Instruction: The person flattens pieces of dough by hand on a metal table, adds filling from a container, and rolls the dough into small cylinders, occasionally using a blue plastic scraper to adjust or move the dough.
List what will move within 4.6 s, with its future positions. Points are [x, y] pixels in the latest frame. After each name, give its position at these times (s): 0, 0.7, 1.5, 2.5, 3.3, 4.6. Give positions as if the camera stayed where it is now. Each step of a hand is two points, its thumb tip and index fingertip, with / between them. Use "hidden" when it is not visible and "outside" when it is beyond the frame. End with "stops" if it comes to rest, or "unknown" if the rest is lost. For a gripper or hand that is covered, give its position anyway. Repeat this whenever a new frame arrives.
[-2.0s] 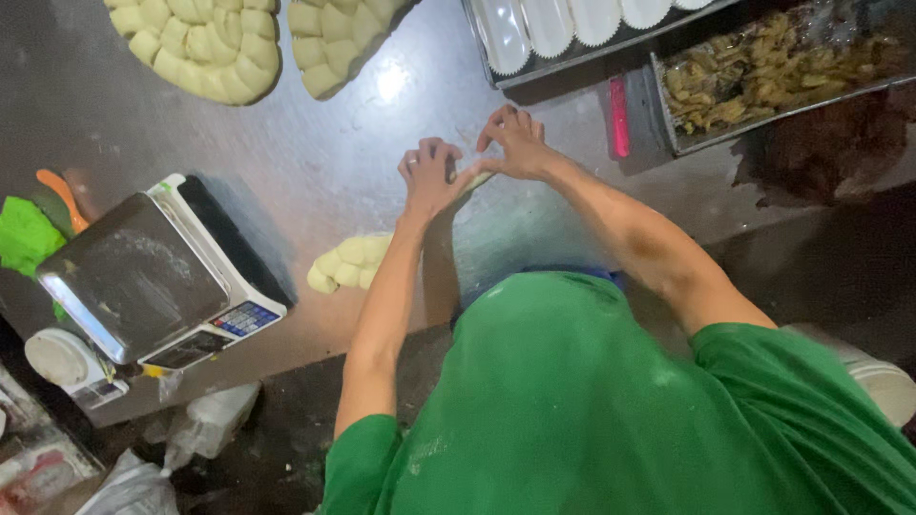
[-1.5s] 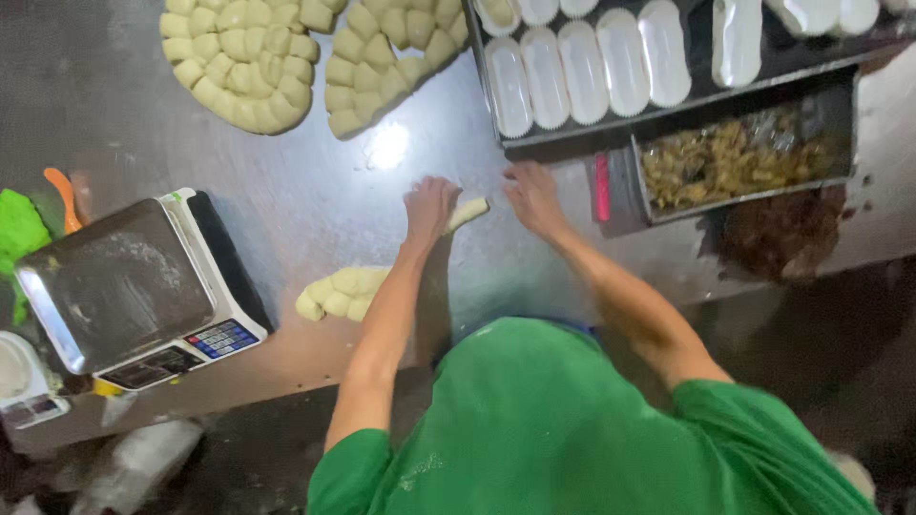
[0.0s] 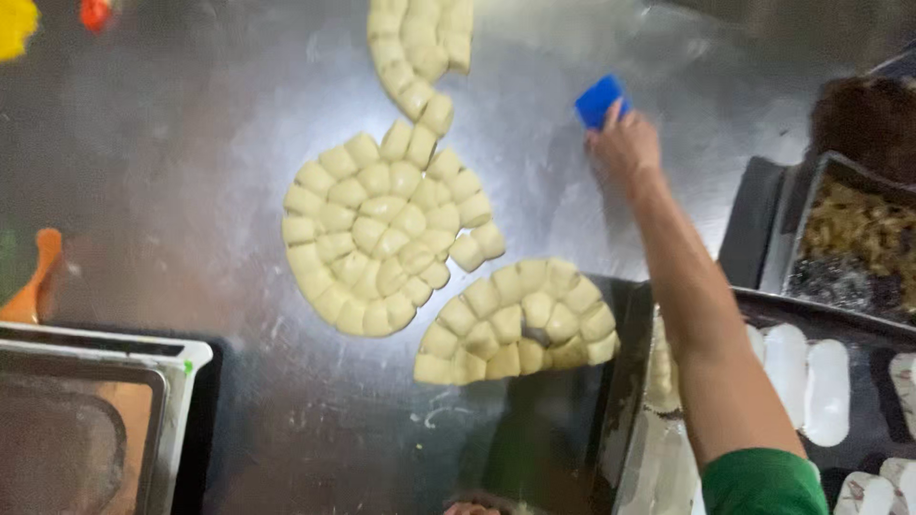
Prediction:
blue plastic scraper: [603, 103] [631, 433] outside outside outside outside
flattened dough piece: [416, 486] [416, 486] [416, 486] [416, 486] [416, 486] outside
left hand: outside/[520, 483] outside/[539, 503] outside outside outside outside
right hand: [594, 137]/[618, 102] [663, 442]/[658, 423] outside outside outside outside

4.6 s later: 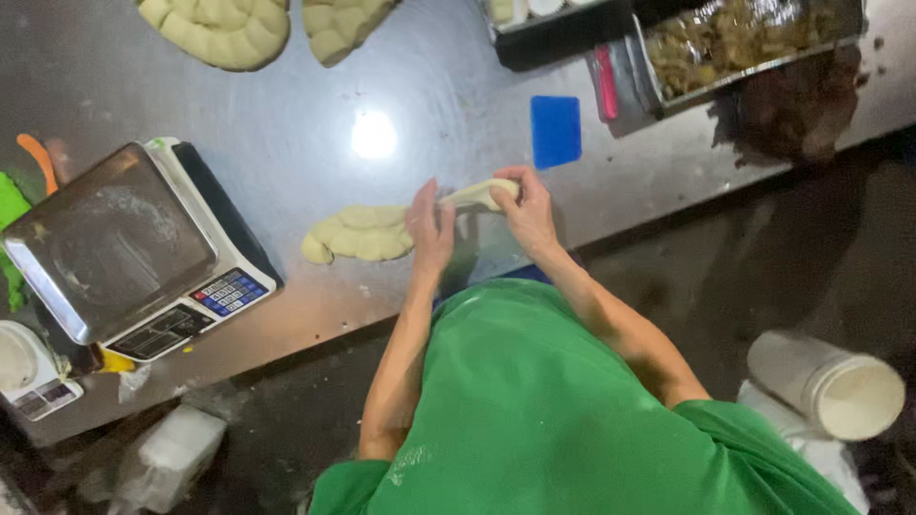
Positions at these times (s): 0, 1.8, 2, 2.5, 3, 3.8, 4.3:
flattened dough piece: [479, 195] [576, 74] [692, 4] [480, 168] [471, 173] [425, 184] [434, 190]
left hand: [450, 205]/[433, 180] [451, 202]/[441, 175] [424, 211]/[424, 198] [489, 215]/[470, 181] [460, 190]/[445, 161] [505, 216]/[479, 183] [492, 225]/[478, 196]
right hand: [493, 190]/[498, 177] [592, 98]/[626, 42] [558, 132]/[564, 113] [498, 209]/[485, 179] [473, 183]/[467, 160] [797, 113]/[800, 104] [814, 99]/[822, 88]

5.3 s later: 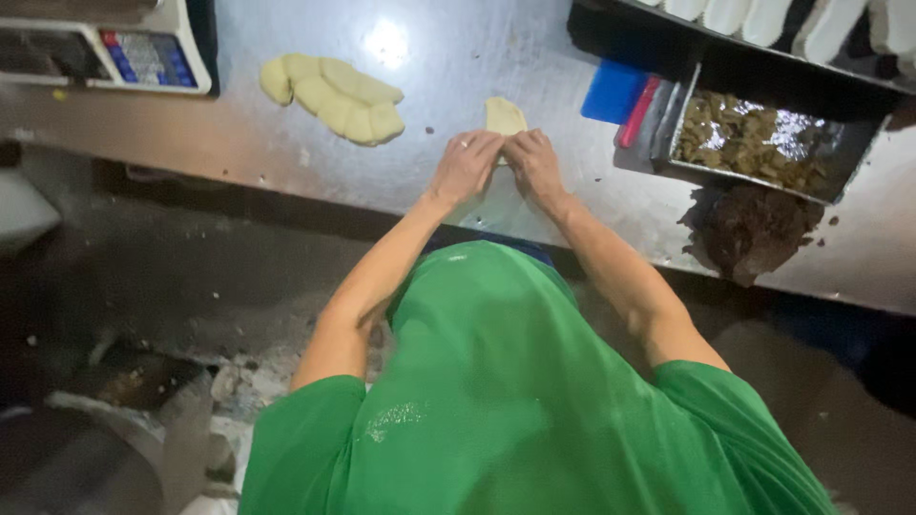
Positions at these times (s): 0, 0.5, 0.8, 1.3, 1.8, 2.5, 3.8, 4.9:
flattened dough piece: [504, 126] [502, 118] [513, 111] [524, 114] [531, 136] [531, 136] [531, 136] [543, 135]
dab of dark brown filling: hidden [491, 126] [506, 132] [535, 143] [568, 155] stops
left hand: [490, 161]/[499, 134] [454, 132]/[454, 102] [440, 110]/[444, 104] [535, 104]/[533, 83] [554, 159]/[559, 153] [523, 151]/[526, 145] [528, 162]/[532, 155] [532, 163]/[532, 135]
right hand: [506, 162]/[499, 144] [497, 163]/[500, 124] [492, 155]/[500, 118] [546, 131]/[564, 91] [723, 184]/[725, 181] [819, 215]/[838, 193] [790, 143]/[796, 125] [546, 150]/[546, 143]

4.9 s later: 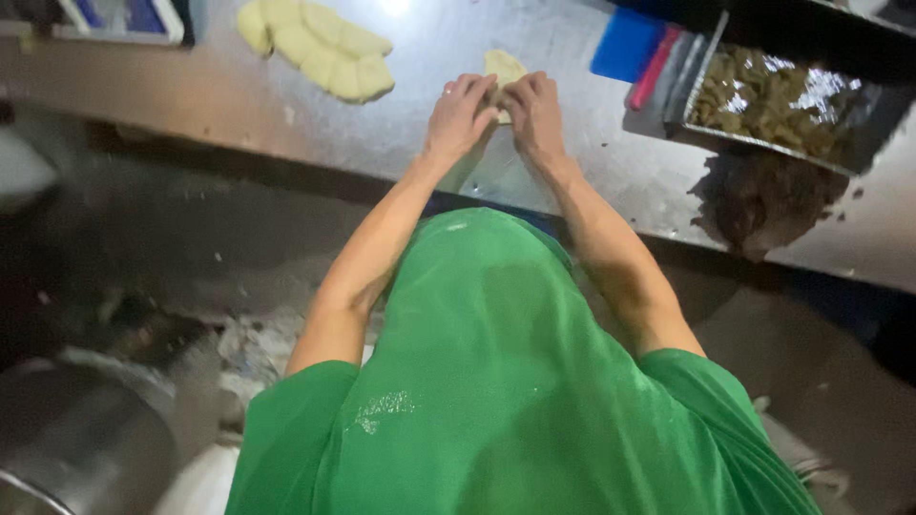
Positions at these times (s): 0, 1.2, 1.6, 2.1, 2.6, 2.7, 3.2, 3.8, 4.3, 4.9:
flattened dough piece: [504, 83] [504, 101] [504, 101] [504, 97] [508, 101] [506, 102] [509, 97] [504, 107] stops
left hand: [490, 114]/[490, 81] [476, 104]/[482, 93] [473, 112]/[479, 98] [485, 115]/[488, 100] [501, 126]/[500, 105] [502, 124]/[498, 108] [501, 148]/[500, 108] [494, 117]/[491, 114] [503, 125]/[498, 118] [500, 133]/[493, 121]
right hand: [506, 99]/[506, 92] [729, 79]/[736, 82] [620, 99]/[630, 91] [501, 119]/[505, 113] [511, 118]/[513, 103] [510, 118]/[514, 107] [511, 146]/[511, 109] [508, 140]/[506, 119] [513, 118]/[514, 117] [505, 117]/[510, 119]

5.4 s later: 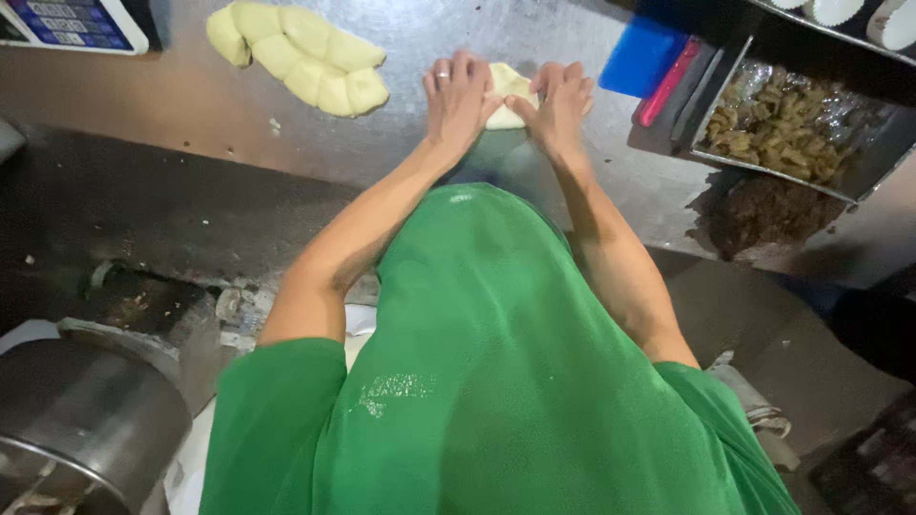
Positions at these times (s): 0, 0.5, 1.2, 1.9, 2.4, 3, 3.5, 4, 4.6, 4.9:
left hand: [500, 99]/[483, 74] [498, 103]/[479, 40] [489, 95]/[476, 33] [493, 66]/outside [486, 120]/[486, 83] [500, 94]/[483, 33] [500, 88]/[482, 9] [485, 88]/[479, 20] [486, 63]/[473, 1] [483, 62]/[472, 2]
right hand: [509, 101]/[536, 86] [519, 100]/[548, 67] [532, 104]/[558, 71] [529, 77]/[549, 55] [525, 128]/[533, 101] [510, 97]/[536, 78] [521, 87]/[548, 72] [517, 65]/[548, 48] [522, 82]/[553, 64] [519, 75]/[550, 57]

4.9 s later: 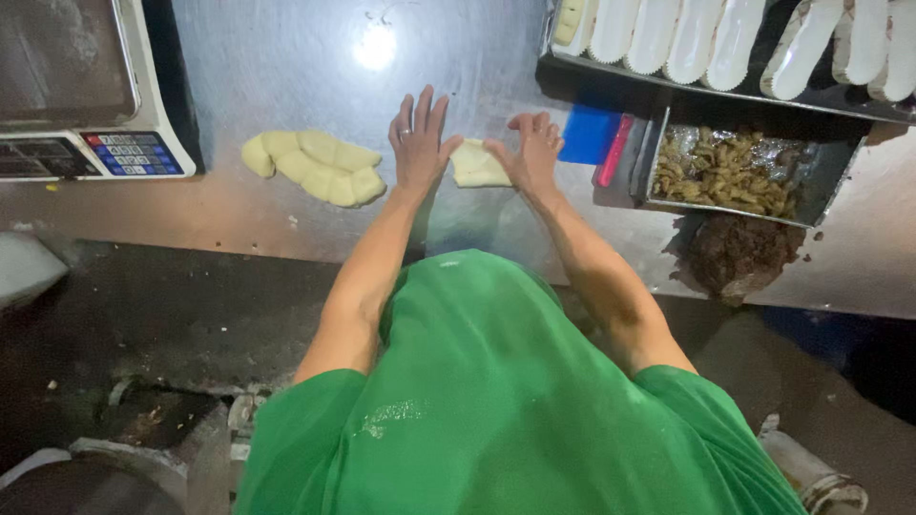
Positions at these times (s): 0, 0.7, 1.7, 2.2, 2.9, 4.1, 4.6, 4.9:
flattened dough piece: [479, 163] [476, 160] [476, 157] [478, 159] [478, 156] [474, 146] stops
left hand: [459, 141]/[443, 99] [460, 143]/[439, 97] [472, 185]/[463, 163] [475, 163]/[460, 158] [486, 176]/[479, 161] [464, 134]/[450, 129] [465, 144]/[454, 137] [464, 126]/[453, 118]
right hand: [490, 146]/[513, 129] [471, 130]/[499, 119] [491, 179]/[495, 161] [490, 162]/[501, 159] [495, 170]/[499, 162] [484, 131]/[494, 124] [479, 144]/[484, 137] [475, 133]/[484, 132]

